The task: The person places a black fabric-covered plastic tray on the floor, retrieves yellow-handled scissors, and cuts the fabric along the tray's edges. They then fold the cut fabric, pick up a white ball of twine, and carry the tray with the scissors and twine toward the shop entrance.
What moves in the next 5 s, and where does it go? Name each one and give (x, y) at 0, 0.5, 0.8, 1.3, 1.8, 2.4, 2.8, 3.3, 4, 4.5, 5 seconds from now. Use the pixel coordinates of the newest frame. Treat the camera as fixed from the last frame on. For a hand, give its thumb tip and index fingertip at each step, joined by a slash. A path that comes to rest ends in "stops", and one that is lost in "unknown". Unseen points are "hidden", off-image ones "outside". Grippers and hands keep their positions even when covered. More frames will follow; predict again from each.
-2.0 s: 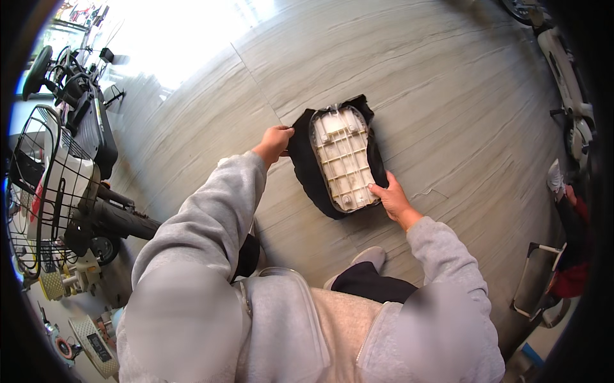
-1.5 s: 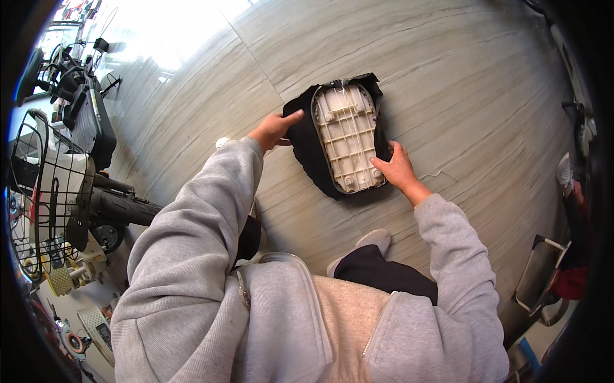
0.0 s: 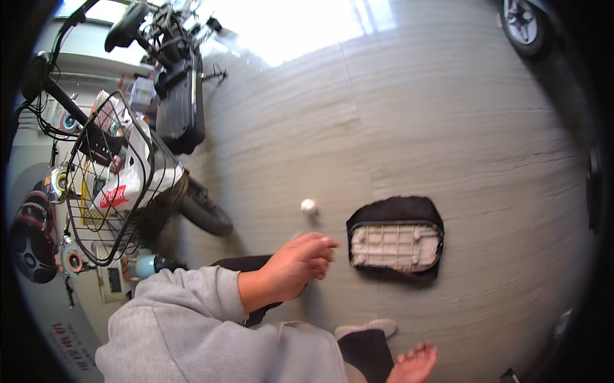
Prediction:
left hand: (325, 238)/(336, 244) (304, 316)/(310, 320) (198, 278)/(209, 282) unknown
right hand: (437, 348)/(430, 341) (328, 345)/(331, 344) outside unknown

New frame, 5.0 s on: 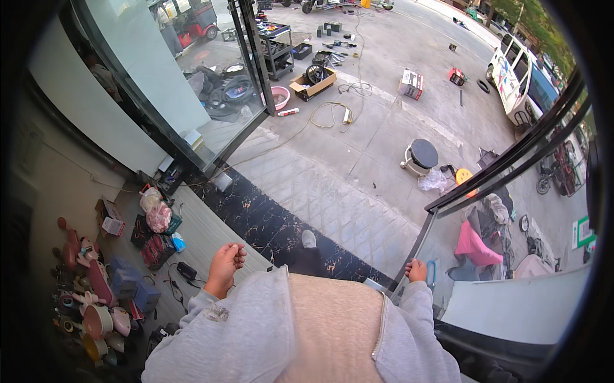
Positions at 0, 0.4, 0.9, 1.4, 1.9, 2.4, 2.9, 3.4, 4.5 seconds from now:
scissors with yellow and red handles: hidden hidden hidden (270, 27) (270, 27) (268, 31) (278, 47) (283, 84) (263, 250)
left hand: (235, 245)/(242, 246) (275, 128)/(281, 132) (274, 83)/(277, 85) (250, 21)/(241, 16) (232, 15)/(222, 22) (238, 9)/(229, 15) (243, 8)/(237, 15) (370, 82)/(369, 87) (376, 261)/(374, 266)
right hand: (414, 258)/(410, 260) (399, 231)/(397, 236) (396, 150)/(394, 154) (293, 27)/(290, 24) (278, 30)/(276, 29) (273, 30)/(273, 30) (279, 52)/(280, 51) (287, 89)/(284, 85) (272, 244)/(262, 243)

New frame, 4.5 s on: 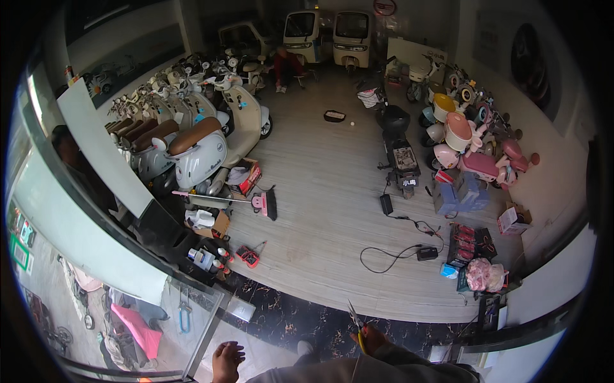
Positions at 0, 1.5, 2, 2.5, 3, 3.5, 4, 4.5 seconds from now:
black fabric-covered plastic tray: (334, 116) (334, 116) (334, 116) (334, 115) (334, 124) (324, 114) (327, 102) (328, 97)
scissors with yellow and red handles: (359, 327) (327, 102) (323, 95) (320, 117) (322, 125) (324, 124) (320, 114) (322, 108)
left hand: (235, 347)/(238, 341) (289, 75)/(291, 78) (306, 72)/(305, 75) (328, 109)/(329, 109) (332, 118)/(334, 120) (321, 111)/(321, 113) (321, 104)/(322, 102) (321, 100)/(320, 99)
right hand: (352, 337)/(363, 333) (321, 105)/(332, 109) (318, 98)/(321, 102) (318, 118)/(315, 121) (320, 126)/(316, 129) (324, 126)/(319, 128) (321, 115)/(314, 118) (323, 107)/(317, 110)

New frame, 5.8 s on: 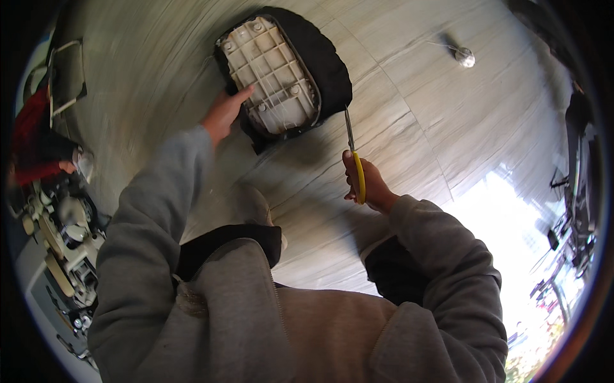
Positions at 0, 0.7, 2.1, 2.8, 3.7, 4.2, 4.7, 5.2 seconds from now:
scissors with yellow and red handles: (354, 156) (363, 163) (348, 139) (351, 129) (348, 123) (341, 117) (342, 112) (340, 108)
left hand: (250, 84)/(245, 83) (328, 111)/(332, 120) (333, 115)/(337, 121) (331, 114)/(336, 117) (329, 119)/(332, 121) (326, 122)/(332, 123) (324, 123)/(328, 126) (323, 128)/(326, 130)
right hand: (343, 152)/(348, 178) (354, 159)/(359, 182) (339, 134)/(342, 158) (341, 125)/(345, 150) (339, 121)/(340, 144) (331, 111)/(328, 141) (331, 108)/(334, 135) (329, 103)/(334, 134)

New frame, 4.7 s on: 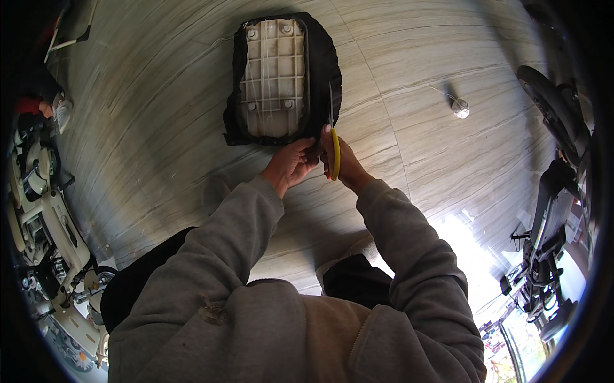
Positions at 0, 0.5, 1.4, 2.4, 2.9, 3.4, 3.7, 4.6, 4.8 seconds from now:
scissors with yellow and red handles: (333, 131) (331, 126) (334, 109) (335, 109) (334, 106) (333, 105) (334, 99) (336, 96) (338, 92)
left hand: (311, 137)/(314, 140) (309, 141)/(311, 143) (308, 143)/(313, 157) (314, 143)/(310, 136) (310, 142)/(308, 139) (307, 144)/(304, 141) (305, 146)/(303, 141) (301, 148)/(299, 144) (300, 148)/(299, 145)
right hand: (324, 124)/(318, 150) (323, 119)/(318, 149) (330, 104)/(323, 130) (329, 104)/(324, 133) (330, 100)/(325, 132) (327, 100)/(323, 129) (328, 91)/(322, 121) (330, 87)/(323, 117) (332, 84)/(325, 112)

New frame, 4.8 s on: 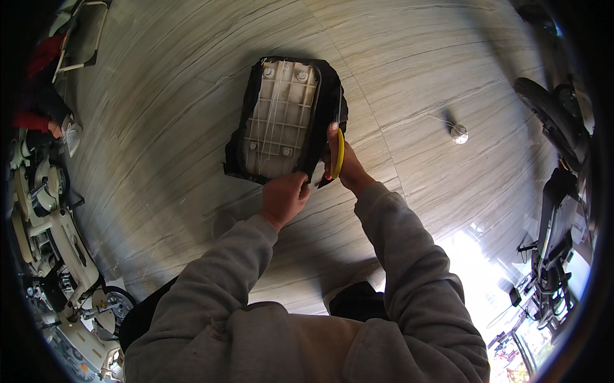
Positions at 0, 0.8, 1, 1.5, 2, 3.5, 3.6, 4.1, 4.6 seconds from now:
black fabric-covered plastic tray: (284, 120) (285, 119) (284, 119) (287, 117) (287, 118) (277, 120) (278, 120) (272, 119) (273, 116)
scissors with yellow and red handles: (340, 132) (341, 126) (343, 125) (353, 135) (356, 134) (390, 152) stops
left hand: (306, 185)/(304, 182) (305, 187)/(302, 184) (303, 187)/(302, 184) (293, 188)/(291, 182) (290, 188)/(287, 183) (241, 179)/(241, 168) (240, 173)/(242, 165) (235, 162)/(231, 157) (236, 152)/(229, 148)
right hand: (334, 123)/(328, 150) (335, 117)/(331, 146) (334, 117)/(331, 148) (344, 128)/(345, 156) (348, 126)/(345, 158) (292, 182)/(292, 164) (286, 179)/(284, 160) (281, 153)/(283, 149) (277, 144)/(285, 145)

